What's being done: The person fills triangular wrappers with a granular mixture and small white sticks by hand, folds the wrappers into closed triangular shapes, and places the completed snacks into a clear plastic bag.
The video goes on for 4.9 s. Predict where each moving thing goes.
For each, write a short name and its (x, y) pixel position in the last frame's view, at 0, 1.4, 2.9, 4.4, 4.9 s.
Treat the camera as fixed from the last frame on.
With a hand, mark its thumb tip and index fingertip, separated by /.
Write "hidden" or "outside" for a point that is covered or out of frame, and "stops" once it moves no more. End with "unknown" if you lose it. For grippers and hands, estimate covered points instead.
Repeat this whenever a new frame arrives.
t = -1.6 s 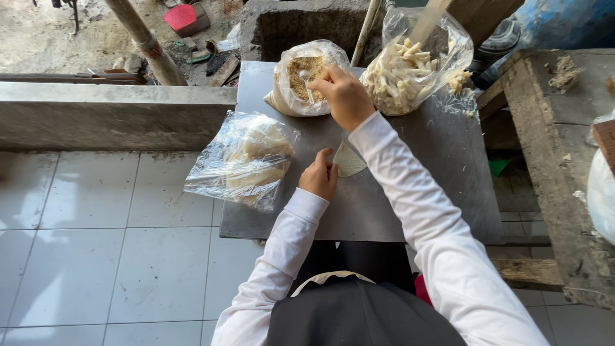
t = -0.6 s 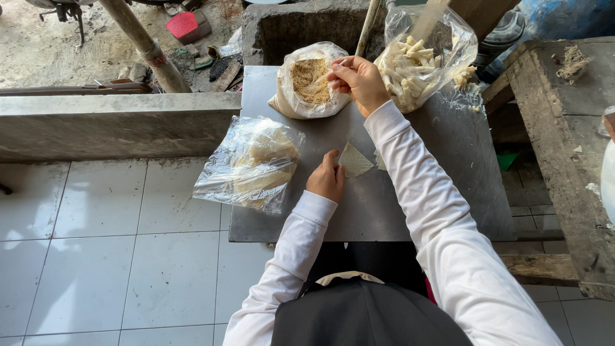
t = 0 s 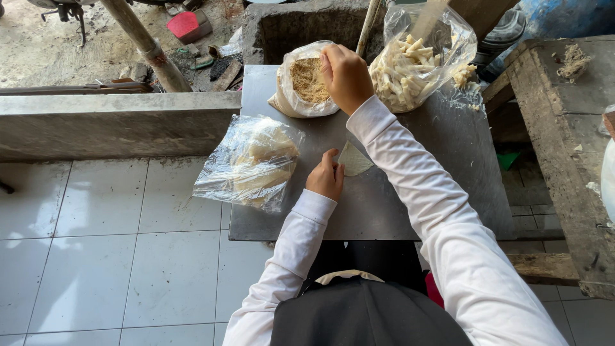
small clear plastic spoon: hidden (355, 89) (372, 125) (311, 83) (311, 83)
left hand: (342, 166)/(335, 152) (341, 167)/(332, 152) (338, 165)/(332, 152) (347, 166)/(343, 150) (344, 177)/(347, 159)
right hand: (323, 54)/(325, 57) (386, 79)/(373, 85) (405, 127)/(395, 124) (358, 169)/(358, 159) (359, 171)/(354, 165)

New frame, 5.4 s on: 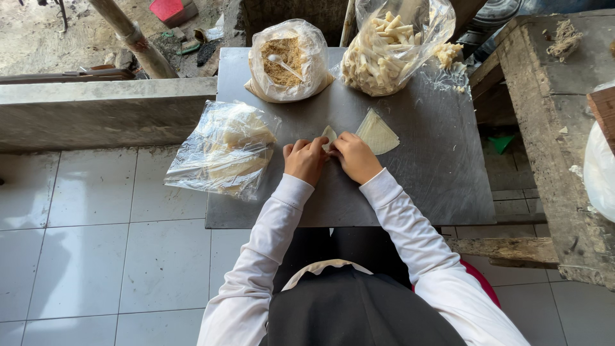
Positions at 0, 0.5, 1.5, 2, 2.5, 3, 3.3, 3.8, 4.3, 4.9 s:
triangular pastry wrapper: hidden hidden hidden hidden hidden hidden hidden (368, 128) (389, 124) (325, 144)
left hand: (326, 155)/(326, 141) (332, 148)/(314, 130) (326, 153)/(325, 136) (324, 144)/(322, 130) (322, 134)/(304, 113) (318, 131)/(316, 114) (337, 126)/(324, 103) (353, 146)/(359, 132) (353, 146)/(358, 134) (318, 130)/(309, 126)
right hand: (333, 151)/(334, 148) (333, 146)/(339, 139) (336, 153)/(337, 144) (335, 143)/(337, 138) (332, 131)/(340, 122) (328, 131)/(331, 125) (370, 81)/(379, 83) (360, 145)/(364, 135) (402, 109)/(403, 109) (320, 123)/(321, 117)

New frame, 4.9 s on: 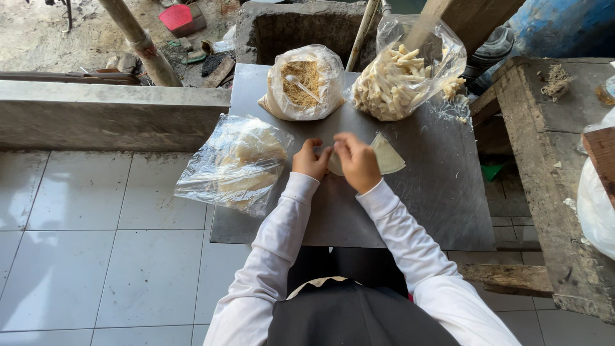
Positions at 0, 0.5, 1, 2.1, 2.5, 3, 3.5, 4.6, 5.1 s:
small clear plastic spoon: (302, 86) (300, 85) (299, 84) (300, 73) hidden hidden hidden (317, 86) (336, 87)
right hand: (336, 143)/(337, 137) (311, 97)/(311, 83) (308, 91)/(315, 86) (312, 76)/(317, 75) (287, 60)/(289, 60) (303, 54)/(312, 62) (303, 67)/(313, 74) (326, 76)/(321, 80) (358, 77)/(347, 80)

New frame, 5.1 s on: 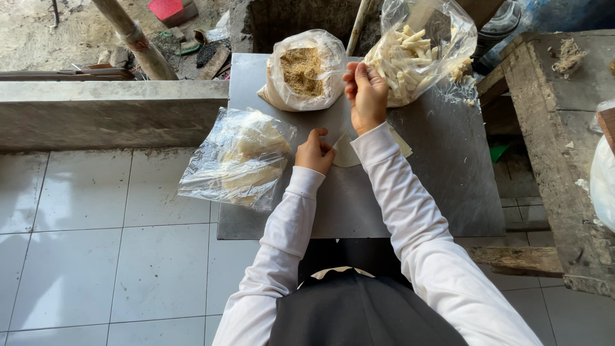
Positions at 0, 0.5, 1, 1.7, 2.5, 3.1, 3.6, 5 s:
small clear plastic spoon: (337, 74) (360, 136) (357, 147) (373, 151) (297, 80) stops
left hand: (333, 150)/(324, 131) (331, 150)/(323, 130) (330, 151)/(324, 131) (327, 148)/(323, 132) (335, 154)/(326, 131) (338, 156)/(328, 132) (336, 152)/(329, 130) (336, 157)/(340, 141)
right hand: (362, 64)/(350, 67) (390, 121)/(379, 125) (379, 134)/(370, 137) (392, 143)/(384, 144) (366, 149)/(366, 146) (360, 157)/(360, 155) (350, 162)/(343, 154) (353, 152)/(352, 148)

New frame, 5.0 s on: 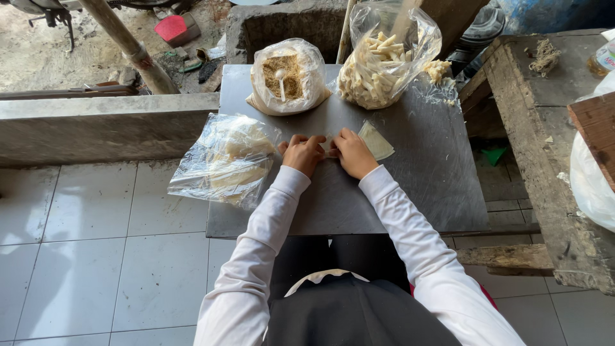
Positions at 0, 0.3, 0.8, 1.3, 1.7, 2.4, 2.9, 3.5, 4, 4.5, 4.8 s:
triangular pastry wrapper: hidden hidden hidden hidden hidden hidden (367, 139) (370, 136) (401, 123) (325, 154) (325, 154)
left hand: (319, 155)/(322, 140) (328, 150)/(320, 140) (324, 147)/(322, 138) (326, 145)/(323, 136) (324, 136)/(309, 119) (348, 158)/(345, 140) (353, 156)/(353, 139) (349, 150)/(353, 131) (345, 150)/(355, 136) (320, 144)/(310, 139) (314, 150)/(309, 136)
right hand: (336, 150)/(335, 147) (332, 151)/(337, 149) (333, 149)/(337, 146) (334, 149)/(337, 145) (331, 135)/(340, 126) (402, 65)/(408, 64) (364, 161)/(364, 149) (358, 152)/(361, 150) (406, 107)/(403, 105) (321, 120)/(319, 109) (290, 90)/(279, 85)

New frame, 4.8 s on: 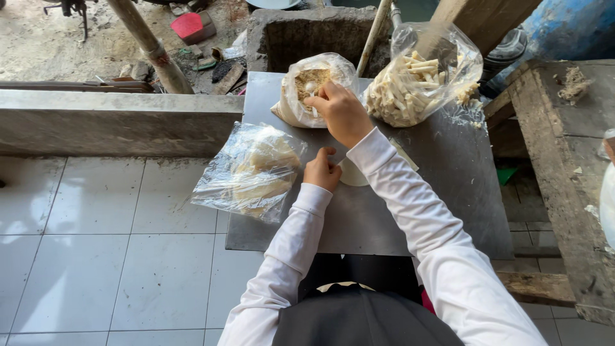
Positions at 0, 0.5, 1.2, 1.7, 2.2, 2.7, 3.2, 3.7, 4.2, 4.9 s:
small clear plastic spoon: (312, 98) (333, 83) (341, 90) (359, 103) (364, 168) (362, 173) (382, 169) (317, 82) (310, 89) (310, 89)
right hand: (322, 106)/(310, 101) (345, 81)/(340, 79) (358, 86)/(350, 89) (393, 103)/(384, 104) (386, 162)/(379, 163) (385, 169)/(377, 168) (406, 169)/(396, 168) (343, 83)/(346, 71) (367, 187)/(372, 180) (364, 176)/(366, 175)

